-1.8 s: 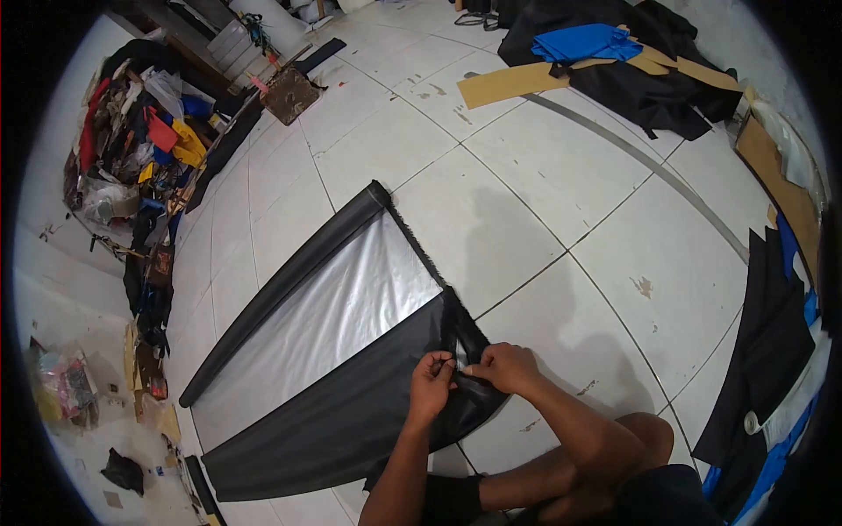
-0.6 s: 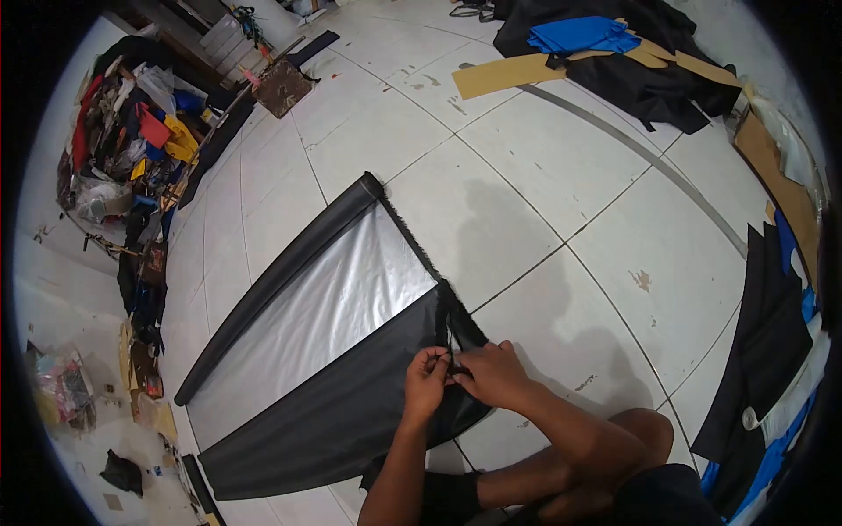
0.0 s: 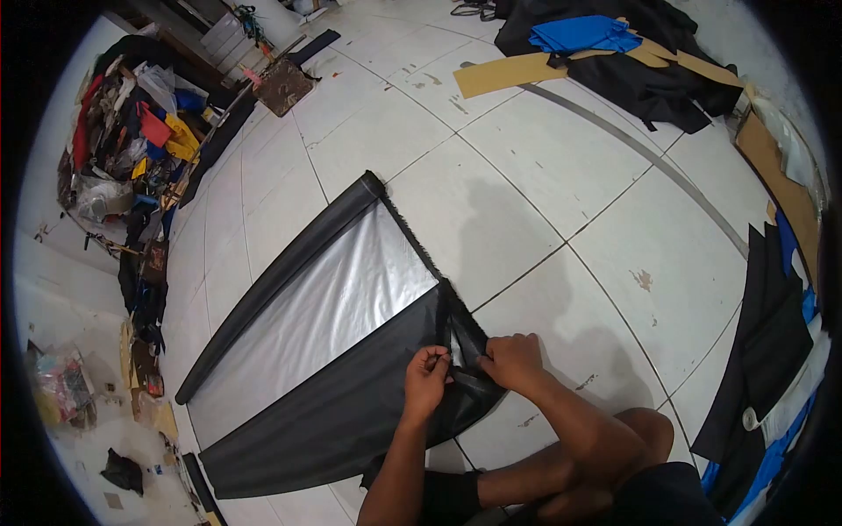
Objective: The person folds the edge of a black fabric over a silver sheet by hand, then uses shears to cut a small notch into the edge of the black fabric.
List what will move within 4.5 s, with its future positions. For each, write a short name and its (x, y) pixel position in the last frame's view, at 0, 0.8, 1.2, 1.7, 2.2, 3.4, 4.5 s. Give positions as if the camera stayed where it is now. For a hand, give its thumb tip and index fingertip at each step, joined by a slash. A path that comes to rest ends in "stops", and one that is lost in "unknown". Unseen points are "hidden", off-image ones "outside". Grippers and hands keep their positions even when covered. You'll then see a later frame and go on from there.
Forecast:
right hand: (482, 361)/(495, 357) (480, 363)/(492, 358) (463, 377)/(471, 370) (469, 368)/(486, 368) (463, 381)/(471, 373) (464, 375)/(472, 371) (461, 374)/(476, 371)

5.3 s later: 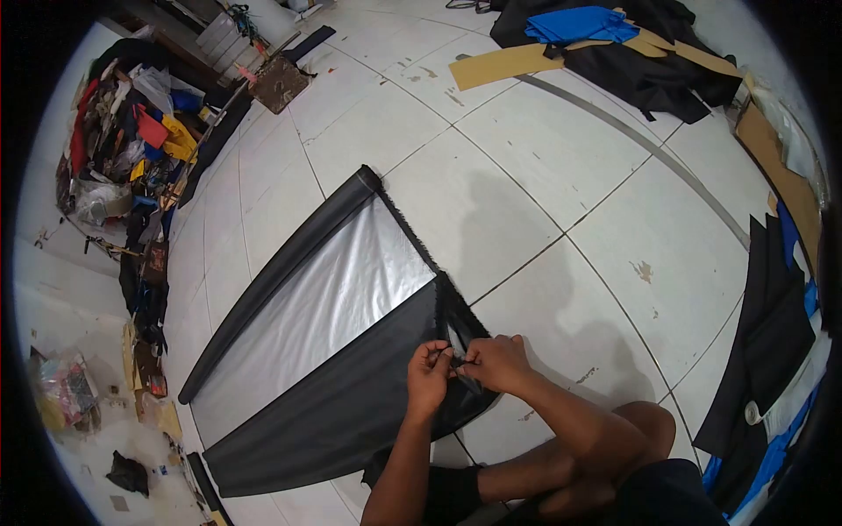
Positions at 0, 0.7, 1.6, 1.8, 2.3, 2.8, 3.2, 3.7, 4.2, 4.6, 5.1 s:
left hand: (449, 351)/(446, 346) (447, 350)/(442, 344) (446, 351)/(442, 346) (446, 350)/(441, 344) (448, 350)/(442, 345) (448, 350)/(441, 345) (449, 350)/(442, 344) (447, 350)/(442, 344) (442, 352)/(431, 340) (438, 352)/(431, 343) (382, 355)/(356, 333)
right hand: (461, 371)/(473, 366) (460, 364)/(470, 357) (464, 356)/(471, 343) (459, 376)/(466, 367) (460, 366)/(481, 364) (471, 359)/(481, 353) (481, 350)/(490, 340) (463, 371)/(478, 367) (472, 350)/(486, 352) (515, 322)/(532, 325) (652, 401)/(676, 380)

